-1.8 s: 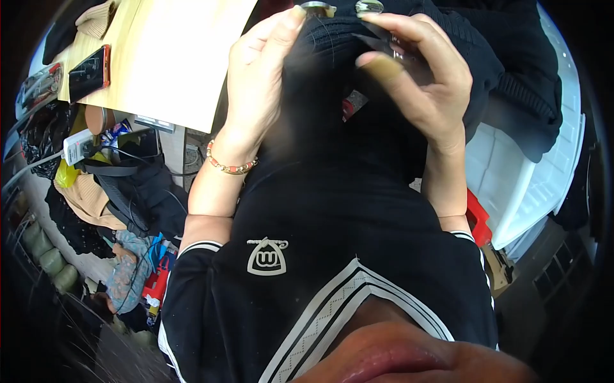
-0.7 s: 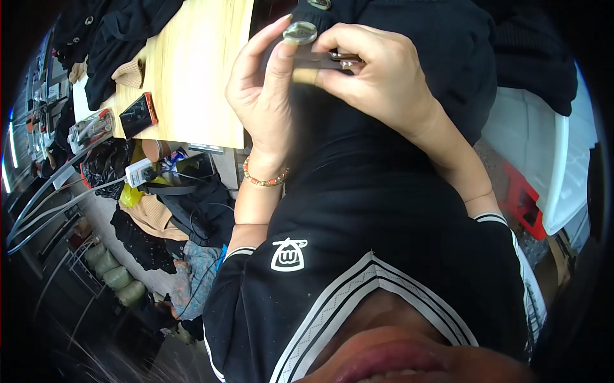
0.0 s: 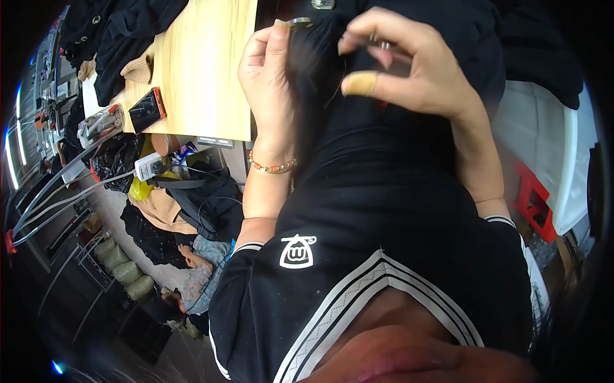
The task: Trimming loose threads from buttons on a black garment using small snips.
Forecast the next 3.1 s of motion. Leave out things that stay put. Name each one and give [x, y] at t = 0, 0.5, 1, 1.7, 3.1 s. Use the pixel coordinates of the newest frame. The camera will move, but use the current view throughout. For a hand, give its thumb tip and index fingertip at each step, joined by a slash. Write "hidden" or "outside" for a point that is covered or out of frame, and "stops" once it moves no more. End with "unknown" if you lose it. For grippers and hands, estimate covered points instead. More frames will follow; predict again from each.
small thread snips: [382, 45] [366, 42] [358, 33] [440, 94] [442, 113]
black buttoned cardigan: [413, 77] [403, 81] [397, 79] [446, 43] [142, 35]
left hand: [268, 30]/[286, 28] [301, 29]/[310, 25] [312, 28]/[310, 26] [437, 7]/outside outside
right hand: [348, 78]/[348, 49] [363, 52]/[374, 19] [351, 39]/[348, 17] [418, 110]/[410, 82] [414, 137]/[408, 107]

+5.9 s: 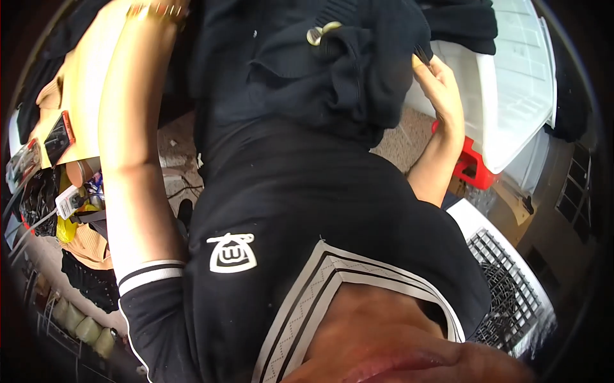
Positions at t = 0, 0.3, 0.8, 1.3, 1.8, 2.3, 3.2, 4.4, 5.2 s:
small thread snips: [424, 57] [476, 77] [375, 126] [383, 33] [334, 29] [325, 36] [346, 26] [341, 19] [331, 15]
black buttoned cardigan: [321, 62] [336, 76] [346, 57] [332, 65] [324, 73] [319, 74] [313, 76] [324, 73] [321, 60]
left hand: outside [300, 28]/[306, 34] [264, 9]/[277, 3] [287, 39]/[283, 11] [287, 39]/[280, 10] [290, 38]/[281, 7] [283, 38]/[279, 11] [286, 28]/[284, 2] [290, 26]/outside
right hand: [410, 59]/[405, 54] [449, 66]/[450, 44] [366, 111]/[350, 98] [368, 38]/[349, 15] [321, 40]/[318, 10] [319, 46]/[321, 20] [334, 29]/[336, 6] [341, 29]/outside [333, 28]/outside

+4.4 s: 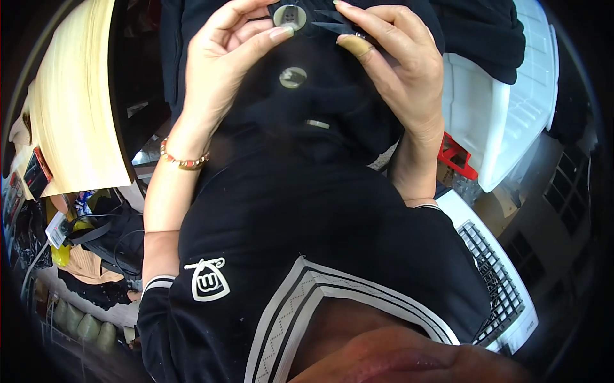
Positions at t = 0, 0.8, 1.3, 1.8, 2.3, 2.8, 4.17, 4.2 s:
small thread snips: [347, 30] [334, 23] [338, 23] [332, 23] [339, 20] [347, 16] [356, 9] [357, 8]
black buttoned cardigan: [317, 81] [312, 73] [315, 76] [309, 79] [314, 77] [315, 76] [320, 67] [320, 68]
left hand: [272, 31]/outside [277, 35]/outside [286, 29]/outside [263, 45]/outside [273, 26]/outside [255, 20]/[264, 10] outside outside
right hand: [345, 42]/[344, 1] [334, 39]/outside [334, 39]/[322, 1] [332, 34]/outside [337, 34]/[329, 5] [340, 30]/outside [349, 21]/outside [349, 21]/outside

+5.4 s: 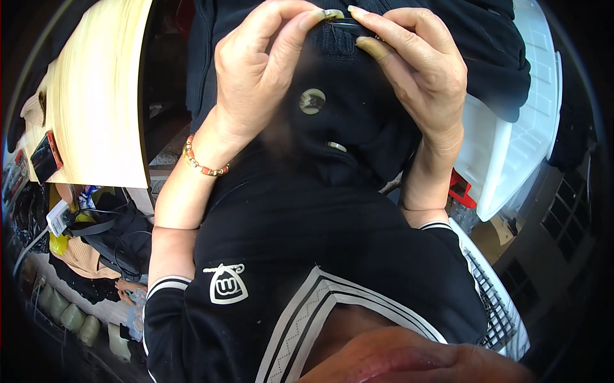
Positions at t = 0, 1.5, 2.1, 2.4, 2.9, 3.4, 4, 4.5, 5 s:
small thread snips: [363, 30] [381, 29] [373, 47] [368, 56] [360, 73] [351, 75] [344, 76] [344, 77] [339, 77]
black buttoned cardigan: [341, 94] [342, 100] [340, 125] [332, 120] [327, 112] [322, 115] stops
left hand: [305, 23]/[311, 10] [287, 34]/[303, 29] [302, 117]/[315, 91] [294, 89]/[304, 75] [274, 65]/[291, 49] [280, 72]/[298, 59] unknown
right hand: [362, 43]/[353, 11] [369, 32]/[369, 4] [370, 29]/[374, 1] [370, 60]/[369, 24] [350, 86]/[353, 47] [344, 90]/[344, 53] [346, 87]/[343, 62] [345, 88]/[342, 62] [339, 96]/[336, 55]

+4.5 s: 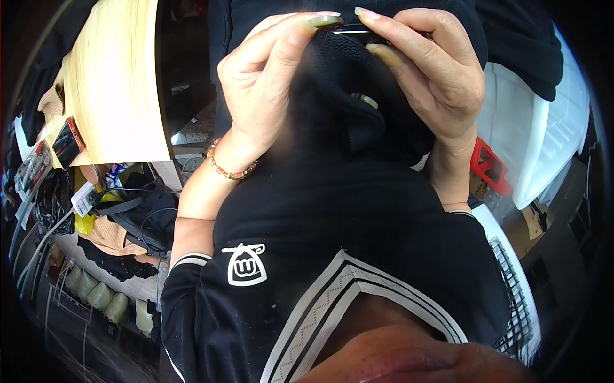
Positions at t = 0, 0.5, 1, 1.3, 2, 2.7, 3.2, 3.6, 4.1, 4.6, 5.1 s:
small thread snips: [370, 34] [365, 34] [366, 32] [370, 35] [376, 26] hidden hidden hidden [430, 3] [391, 23] [383, 21]
black buttoned cardigan: [347, 79] [346, 78] [348, 78] [347, 80] [346, 79] [372, 90] [388, 65] [383, 69] [363, 67] stops
left hand: [305, 34]/[323, 21] [307, 32]/[323, 20] [309, 37]/[323, 19] [305, 40]/[320, 18] [304, 34]/[319, 21] [349, 60]/outside outside [314, 42]/[331, 12] [280, 19]/outside [290, 17]/outside [302, 16]/outside
right hand: [373, 48]/[366, 18] [367, 55]/[359, 10] [372, 44]/[360, 17] [370, 53]/[366, 11] [364, 47]/[364, 4] [359, 4]/[370, 5] outside outside [392, 2]/outside [391, 41]/[377, 0] [381, 36]/outside

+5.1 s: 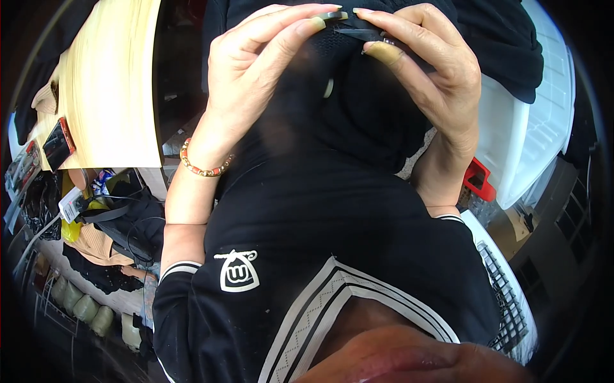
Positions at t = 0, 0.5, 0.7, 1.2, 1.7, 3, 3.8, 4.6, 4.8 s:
small thread snips: [372, 35] [367, 33] [364, 29] hidden hidden [348, 45] [344, 39] [372, 23] hidden
black buttoned cardigan: [350, 81] [351, 84] [351, 85] [357, 81] [350, 86] [332, 87] [335, 87] [340, 87] [345, 83]
left hand: [297, 29]/[311, 12] [310, 27]/[326, 11] [301, 24]/[312, 1] [315, 60]/[301, 4] [291, 49]/[297, 13] [266, 21]/[273, 6] [282, 23]/[289, 10] outside outside
right hand: [369, 49]/[364, 8] [368, 45]/[363, 10] [364, 40]/[359, 10] outside outside [344, 60]/[343, 24] [343, 52]/[344, 18] [322, 25]/[337, 15] outside/[355, 3]

